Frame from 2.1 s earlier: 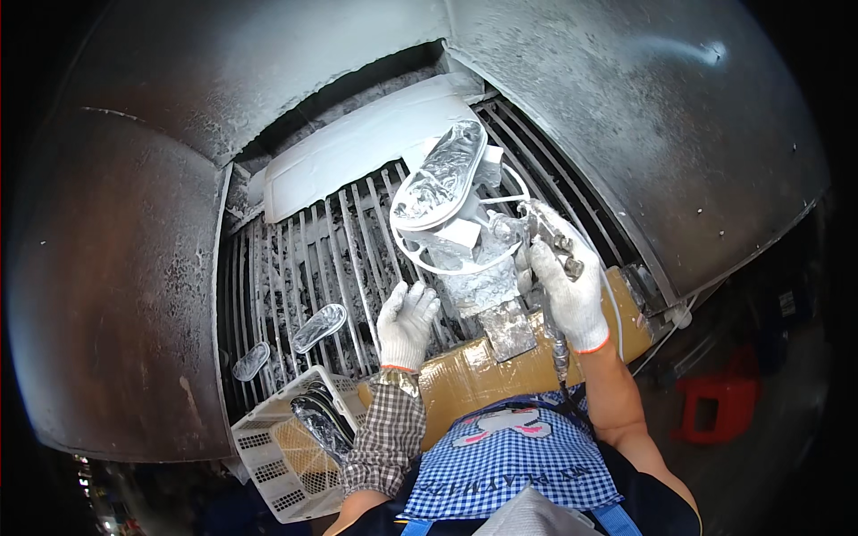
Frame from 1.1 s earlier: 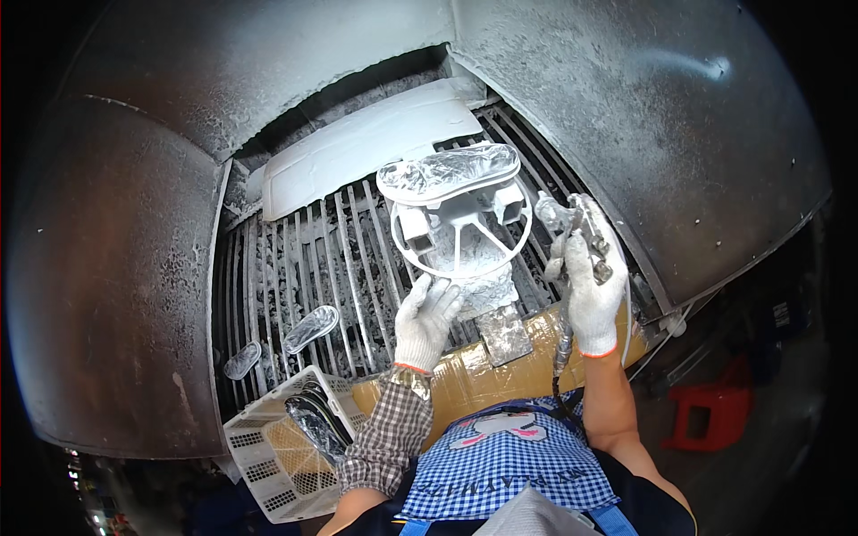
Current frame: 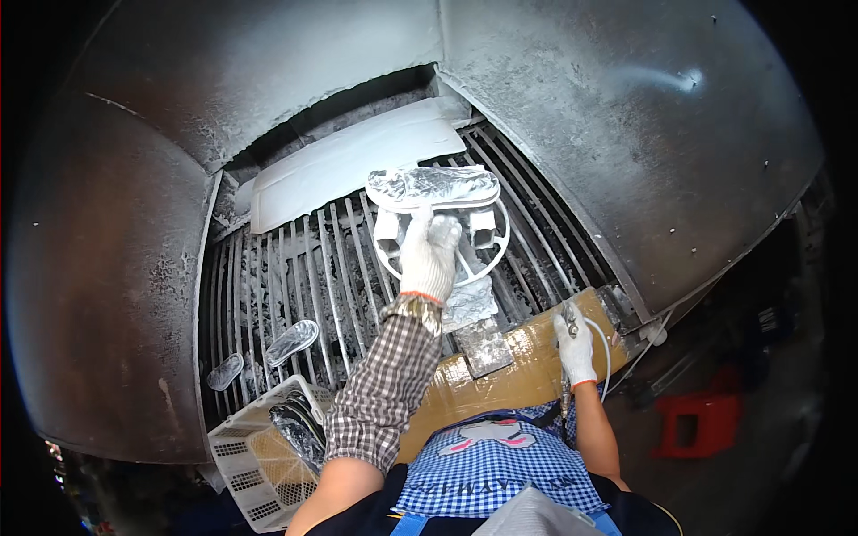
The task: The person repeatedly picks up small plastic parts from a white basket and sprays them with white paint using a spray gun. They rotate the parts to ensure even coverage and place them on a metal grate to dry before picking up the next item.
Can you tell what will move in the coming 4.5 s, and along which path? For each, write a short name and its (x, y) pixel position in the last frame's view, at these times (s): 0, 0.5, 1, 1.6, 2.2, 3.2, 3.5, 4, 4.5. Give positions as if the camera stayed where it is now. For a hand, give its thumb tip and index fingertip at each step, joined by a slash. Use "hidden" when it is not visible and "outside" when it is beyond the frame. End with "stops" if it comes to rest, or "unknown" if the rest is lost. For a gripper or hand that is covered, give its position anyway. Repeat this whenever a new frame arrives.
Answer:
metal spray gun: (570, 322) (570, 340) (573, 333) (577, 336) (579, 336) (570, 337) (568, 342) (494, 355) (503, 345)
film-wrapped shoe sole: (433, 186) (433, 180) (343, 294) (381, 322) (351, 303) stops
film-wrapped shoe sole: (295, 434) (295, 434) (295, 434) (295, 434) (295, 434) (320, 410) (422, 362) (460, 332) (472, 336)
left hand: (423, 209)/(431, 207) (453, 207)/(446, 195) (342, 303)/(342, 293) (377, 323)/(383, 319) (323, 359)/(309, 349) (266, 386)/(269, 380) (376, 366)/(380, 355) (418, 352)/(427, 345) (434, 359)/(443, 349)
right hand: (557, 318)/(568, 303) (558, 339)/(567, 327) (560, 334)/(566, 321) (564, 339)/(571, 329) (564, 336)/(570, 325) (557, 337)/(566, 323) (557, 343)/(568, 324) (491, 372)/(495, 329) (501, 353)/(510, 309)

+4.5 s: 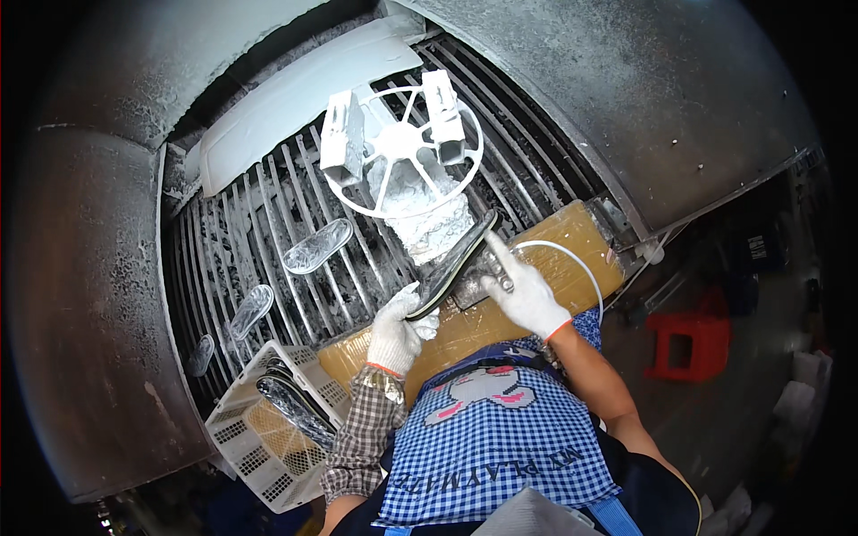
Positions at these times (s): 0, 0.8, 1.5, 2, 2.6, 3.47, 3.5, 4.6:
metal spray gun: (488, 273) (469, 305) (529, 294) (527, 289) (529, 284) (543, 249) (541, 244) (480, 165)
film-wrapped shoe sole: (452, 265) (447, 258) (422, 152) (388, 99) (392, 101) (390, 105) stops
left hand: (412, 297)/(421, 284) (410, 287)/(412, 271) (347, 157)/(333, 133) (318, 106)/(312, 94) (324, 109)/(314, 102) (343, 213)/(353, 209) (347, 213)/(358, 208) (412, 210)/(421, 197)
right hand: (487, 283)/(491, 231) (469, 325)/(451, 279) (522, 308)/(522, 273) (519, 302)/(521, 271) (521, 299)/(522, 269) (533, 262)/(535, 229) (531, 257)/(533, 222) (478, 178)/(469, 135)

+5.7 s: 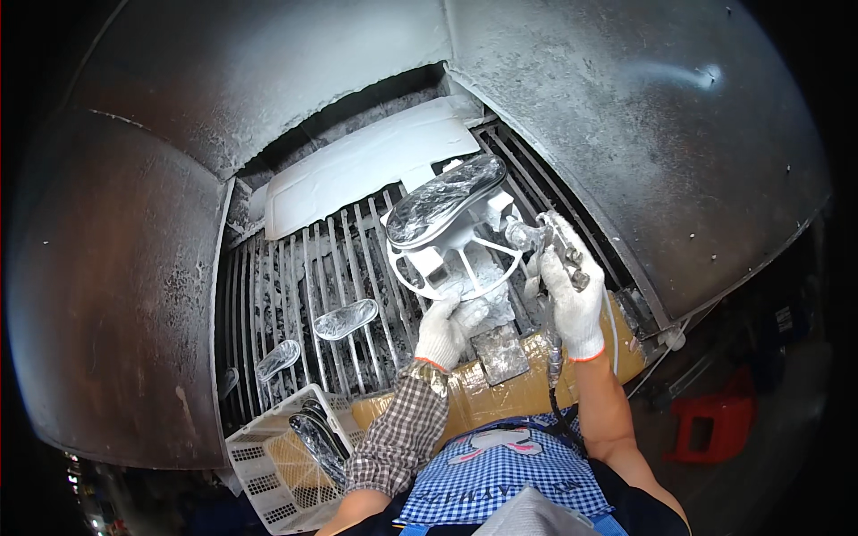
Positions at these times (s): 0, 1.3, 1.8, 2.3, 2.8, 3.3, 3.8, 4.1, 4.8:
metal spray gun: (551, 244) (585, 259) (594, 273) (577, 291) (547, 284) (548, 254) (530, 263) (538, 253) (549, 253)
left hand: (454, 293)/(464, 282) (407, 296)/(417, 290) (438, 301)/(450, 294) (431, 301)/(444, 288) (400, 298)/(415, 283) (377, 288)/(391, 281) (359, 280)/(378, 271) (354, 272)/(371, 263) (345, 250)/(361, 245)
right hand: (544, 255)/(547, 220) (581, 268)/(585, 232) (590, 284)/(592, 247) (576, 301)/(577, 258) (544, 296)/(543, 256) (544, 264)/(546, 229) (524, 274)/(523, 236) (534, 258)/(536, 225) (541, 264)/(546, 228)

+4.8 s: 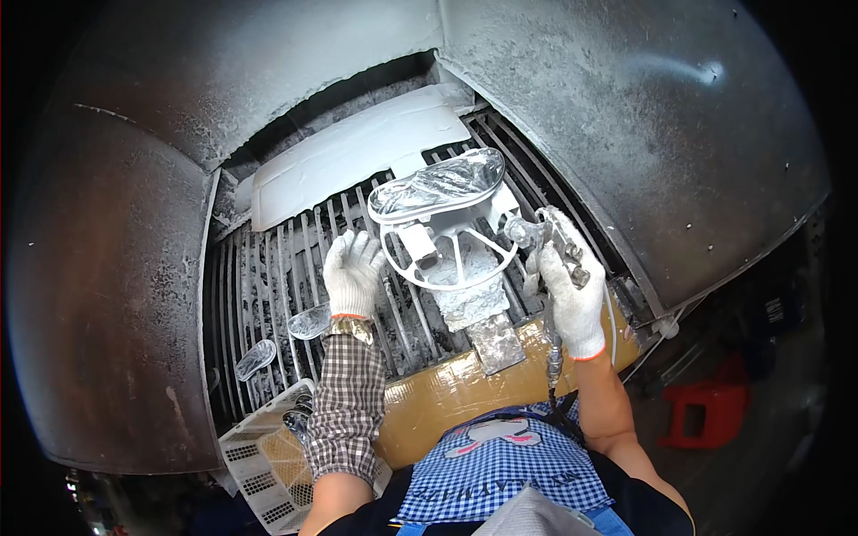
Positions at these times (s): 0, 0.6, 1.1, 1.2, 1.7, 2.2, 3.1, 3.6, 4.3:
metal spray gun: (550, 241) (588, 236) (571, 247) (576, 245) (589, 257) (574, 275) (549, 240) (553, 250) (571, 312)
left hand: (335, 240)/(352, 234) (418, 284)/(434, 275) (414, 283)/(432, 272) (409, 284)/(427, 275) (376, 280)/(391, 274) (426, 291)/(443, 283) (365, 282)/(383, 272) (348, 257)/(365, 249) (430, 252)/(429, 237)
right hand: (542, 252)/(546, 215) (581, 244)/(587, 210) (565, 257)/(567, 220) (571, 254)/(574, 219) (588, 266)/(588, 231) (580, 284)/(574, 246) (545, 247)/(548, 211) (542, 265)/(549, 223) (557, 314)/(570, 291)

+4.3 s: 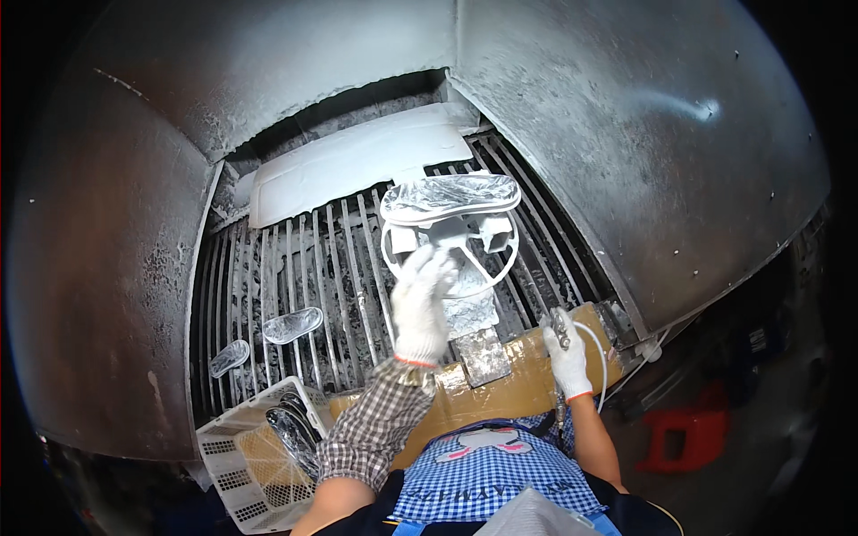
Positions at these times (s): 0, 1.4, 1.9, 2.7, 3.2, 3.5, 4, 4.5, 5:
metal spray gun: (559, 328) (565, 350) (564, 349) (565, 348) (559, 351) (554, 354) stops
film-wrapped shoe sole: (450, 198) (354, 341) (358, 321) stops
film-wrapped shoe sole: (294, 440) (294, 440) (294, 440) (303, 445) (299, 445) (284, 380) (421, 199) (444, 190) (445, 193)
left hand: (432, 259)/(431, 245) (364, 339)/(370, 335) (376, 329)/(388, 330) (288, 410)/(257, 400) (276, 419)/(270, 416) (226, 375)/(213, 350) (351, 199)/(349, 181) (383, 184)/(378, 173) (385, 190)/(379, 184)
right hand: (546, 330)/(558, 309) (551, 353)/(559, 340) (549, 352)/(559, 337) (552, 351)/(560, 337) (545, 354)/(553, 338) stops

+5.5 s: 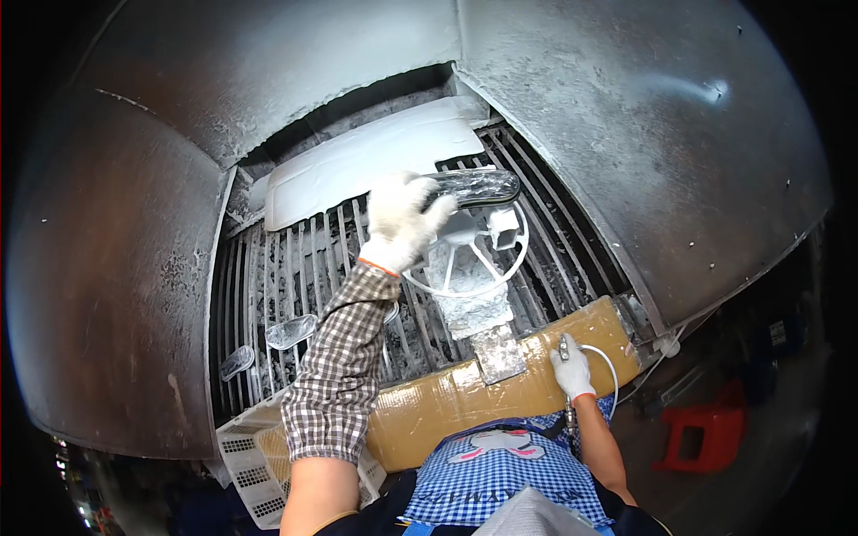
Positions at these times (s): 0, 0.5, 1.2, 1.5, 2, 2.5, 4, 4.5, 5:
metal spray gun: (563, 348) (562, 349) (571, 341) (541, 304) (501, 269) (526, 254) (570, 244) (581, 260) (600, 269)
left hand: (453, 205)/(436, 192) (450, 210)/(451, 197) (374, 249)/(356, 227) (423, 301)/(424, 291) (437, 299)/(449, 287) (440, 301)/(450, 285) (430, 300)/(442, 288) (404, 297)/(415, 283) (437, 299)/(448, 288)
right hand: (553, 355)/(565, 336) (553, 353)/(564, 334) (559, 345)/(569, 324) (533, 317)/(533, 279) (495, 286)/(492, 246) (516, 267)/(522, 232) (563, 252)/(569, 218) (579, 267)/(583, 232) (593, 279)/(598, 243)

